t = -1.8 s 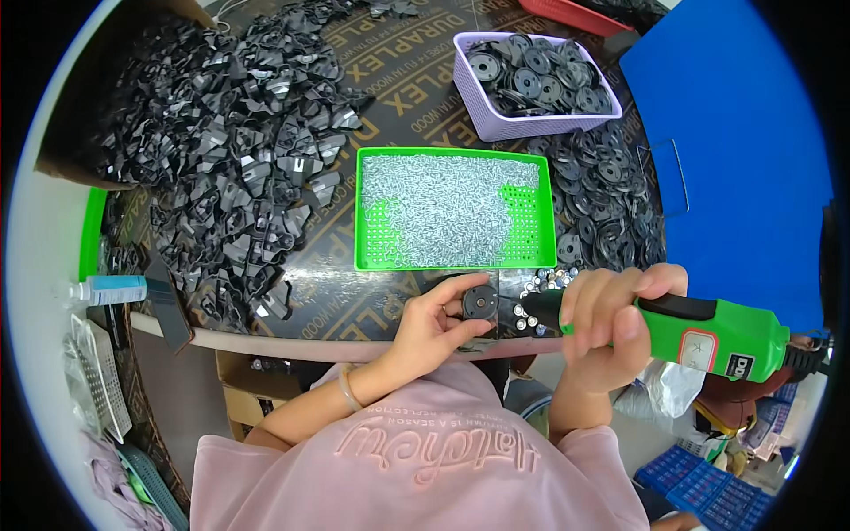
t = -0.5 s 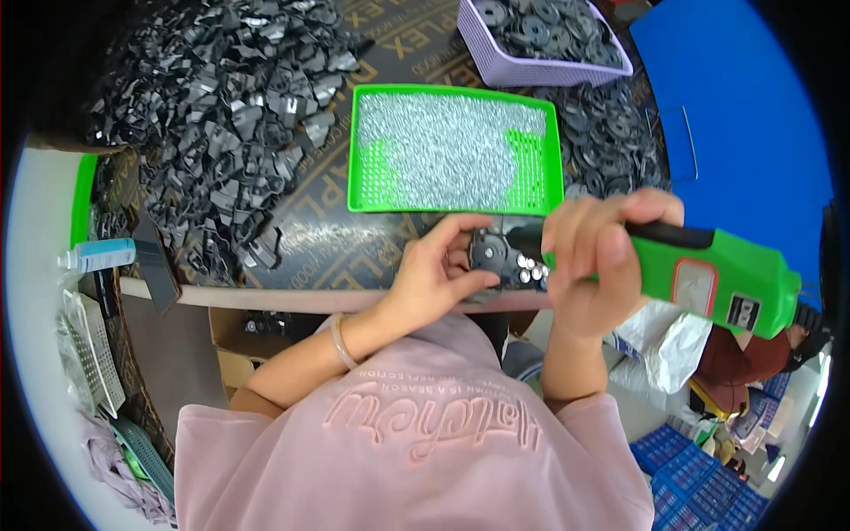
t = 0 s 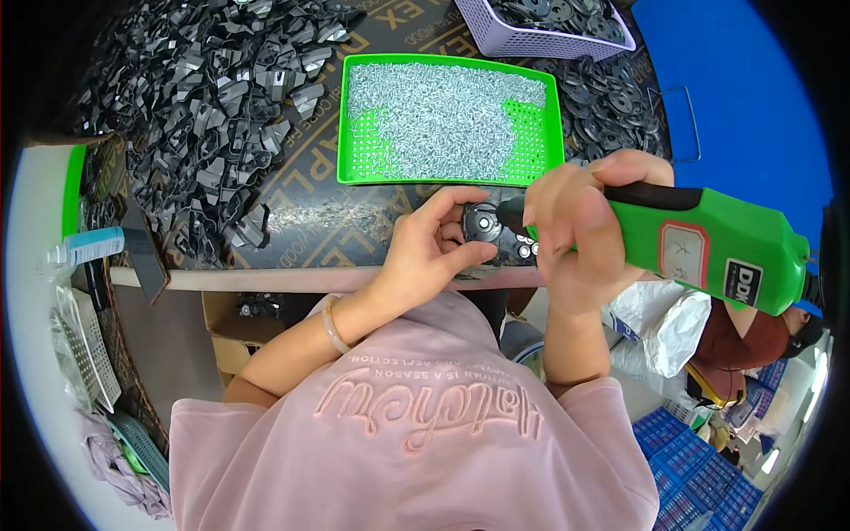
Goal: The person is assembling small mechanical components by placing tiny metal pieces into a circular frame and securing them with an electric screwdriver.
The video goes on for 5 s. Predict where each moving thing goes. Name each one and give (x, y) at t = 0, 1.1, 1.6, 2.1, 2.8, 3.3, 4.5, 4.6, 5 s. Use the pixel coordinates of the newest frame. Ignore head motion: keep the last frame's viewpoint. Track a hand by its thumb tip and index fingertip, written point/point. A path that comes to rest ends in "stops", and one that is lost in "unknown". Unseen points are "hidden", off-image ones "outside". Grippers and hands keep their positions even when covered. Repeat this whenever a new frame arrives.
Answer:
green electric screwdriver: (675, 239) (689, 185) (673, 172) (674, 169) (721, 234) (656, 332) (737, 311) (738, 262) (730, 203)
round black plastic assembly: (483, 223) (480, 229) (479, 228) (475, 223) (482, 225) (483, 227) (478, 228) (475, 228) (293, 331)
left hand: (488, 251)/(485, 198) (486, 258)/(485, 204) (490, 258)/(483, 204) (486, 253)/(480, 197) (493, 256)/(489, 204) (492, 256)/(490, 201) (490, 258)/(491, 205) (485, 257)/(487, 205) (298, 360)/(306, 313)
right hand: (583, 183)/(609, 159) (649, 137)/(663, 121) (614, 122)/(634, 116) (616, 121)/(634, 114) (705, 205)/(715, 162) (561, 286)/(610, 230) (694, 293)/(698, 200) (669, 214)/(696, 164) (682, 180)/(721, 146)

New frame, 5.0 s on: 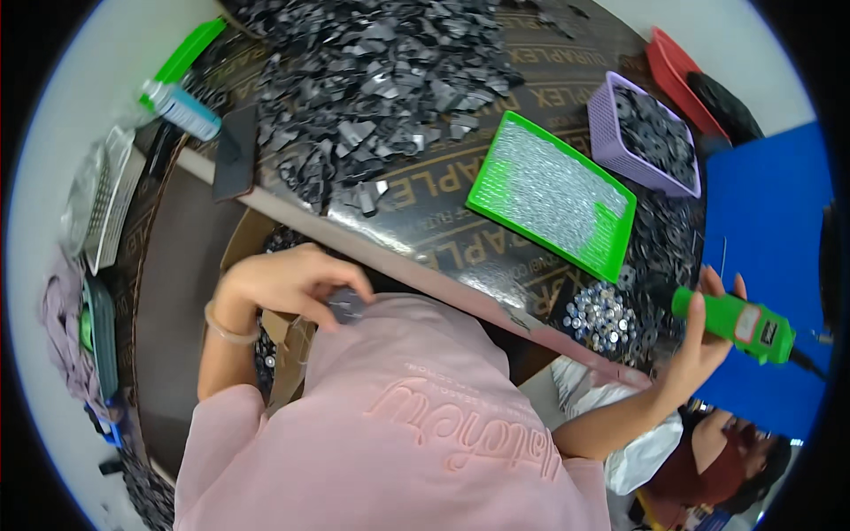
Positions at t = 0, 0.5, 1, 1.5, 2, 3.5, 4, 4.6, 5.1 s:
green tray of screws: (554, 195) (554, 195) (553, 196) (535, 189) (548, 189) (546, 198) stops
left hand: (339, 333)/(366, 296) (288, 312)/(297, 287) (468, 218)/(473, 194) (445, 205)/(438, 192) (454, 191)/(447, 182) (459, 228)/(455, 218) (455, 224)/(453, 211) (509, 204)/(560, 122) (528, 221)/(569, 141)
right hand: (701, 297)/(735, 281) (669, 361)/(689, 381) (586, 283)/(610, 258) (585, 268)/(601, 265) (598, 265)/(615, 260) (518, 170)/(483, 172) (581, 173)/(553, 178) (575, 195)/(548, 201) (582, 202)/(561, 217)

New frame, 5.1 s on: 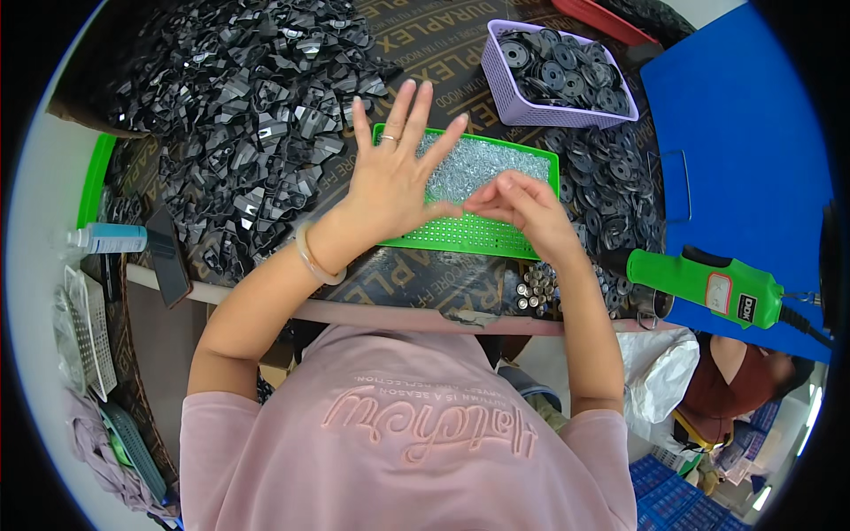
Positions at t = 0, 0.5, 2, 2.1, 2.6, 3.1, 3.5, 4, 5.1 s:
left hand: (453, 214)/(465, 119) (439, 211)/(459, 107) (499, 270)/(537, 236) (506, 255)/(544, 222) (532, 216)/(543, 186) (383, 142)/(391, 124) (368, 213)/(361, 163) (376, 217)/(366, 167) (466, 214)/(502, 122)
right hand: (500, 178)/(483, 201) (511, 188)/(500, 208) (529, 273)/(535, 258) (528, 271)/(535, 259) (526, 274)/(534, 262) (421, 274)/(405, 226) (410, 236)/(378, 188) (449, 188)/(445, 176) (524, 206)/(561, 146)

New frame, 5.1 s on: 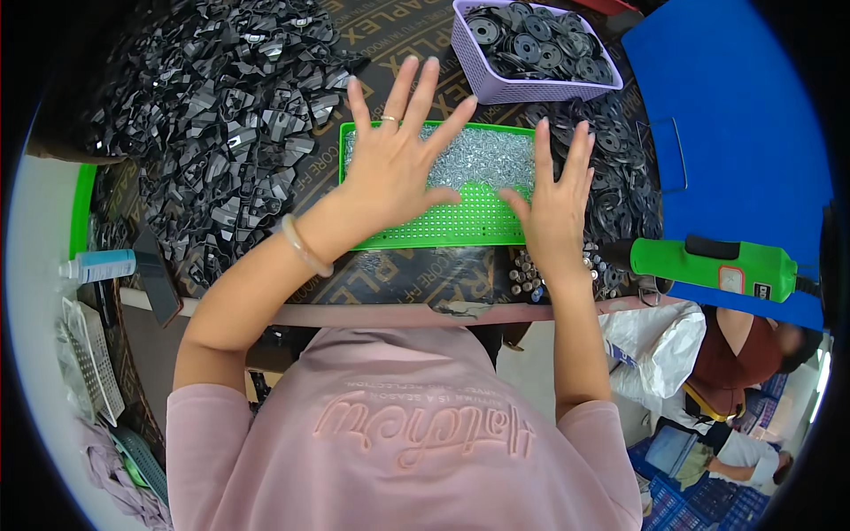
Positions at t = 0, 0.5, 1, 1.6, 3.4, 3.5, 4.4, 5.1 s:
black angular plastic housing: hidden hidden hidden hidden (346, 261) (375, 276) (460, 285) (459, 288)
small silver metal insert: hidden hidden hidden hidden hidden hidden (525, 270) (462, 290)
left hand: (449, 201)/(476, 102) (456, 223)/(468, 140) (458, 254)/(466, 242) (457, 255)/(464, 247) (348, 271)/(340, 249) (359, 281)/(357, 261) (457, 315)/(459, 259) (460, 320)/(466, 261)
right hand: (510, 188)/(542, 121) (520, 198)/(567, 130) (546, 204)/(558, 141) (548, 190)/(549, 129) (533, 288)/(540, 278) (529, 286)/(536, 276) (520, 278)/(522, 278) (468, 288)/(477, 289)

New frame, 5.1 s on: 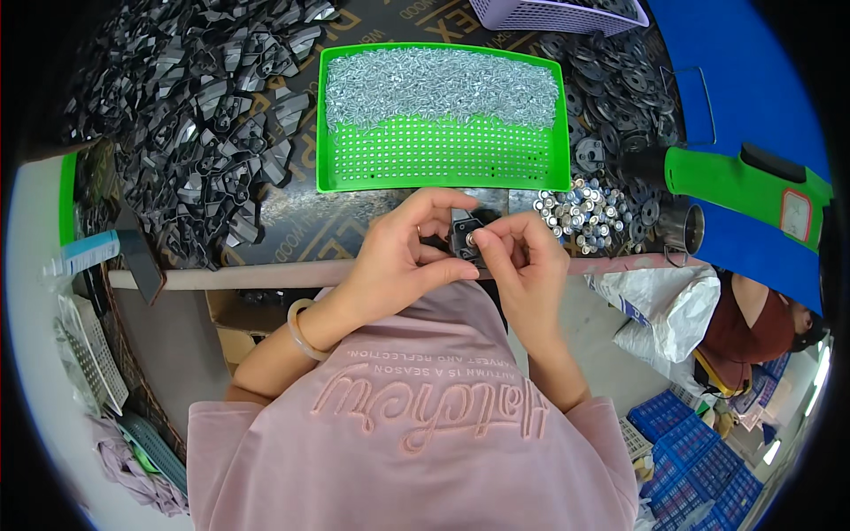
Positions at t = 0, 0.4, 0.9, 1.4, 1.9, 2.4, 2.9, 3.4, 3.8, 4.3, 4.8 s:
black angular plastic housing: (467, 236) (472, 236) (473, 231) (474, 240) (455, 242) (458, 239) (371, 231) (368, 220) stops
black plastic disc cover: hidden hidden (616, 153) (604, 244) (464, 245) (461, 243) (374, 239) (370, 224) stops
left hand: (470, 274)/(476, 204) (465, 276)/(471, 202) (458, 275)/(471, 199) (458, 284)/(475, 203) (453, 287)/(465, 201) (457, 279)/(468, 202) (370, 241)/(366, 213) (371, 230)/(356, 205) (258, 191)/(250, 189) (284, 129)/(272, 92) (281, 99)/(280, 84)
right hand: (478, 237)/(489, 238) (601, 197)/(610, 182) (613, 172)/(622, 124) (589, 269)/(614, 228) (471, 275)/(471, 225) (469, 274)/(462, 235) (506, 220)/(506, 208) (529, 213)/(532, 201) (539, 224)/(534, 183) (769, 339)/(534, 516) (529, 330)/(526, 293)

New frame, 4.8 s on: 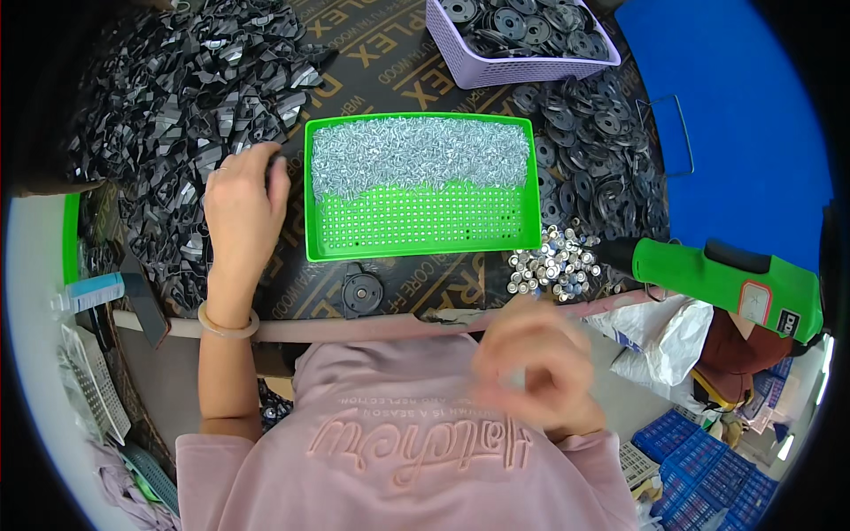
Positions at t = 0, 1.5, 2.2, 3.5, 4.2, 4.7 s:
black angular plastic housing: (280, 165) (388, 282) (428, 296) (411, 274) (419, 265) (421, 278)
small silver metal insert: hidden hidden (518, 291) (413, 275) (422, 266) (422, 279)
black plastic disc cover: hidden hidden hidden hidden (620, 269) (507, 286)
left hand: (275, 165)/(274, 149) (389, 287)/(399, 253) (421, 327)/(429, 261) (409, 305)/(403, 237) (418, 298)/(417, 220) (416, 323)/(414, 225)
right hand: (497, 386)/(492, 355) (526, 268)/(534, 263) (522, 283)/(529, 277) (596, 259)/(602, 254) (635, 274)/(628, 269) (533, 289)/(530, 239)

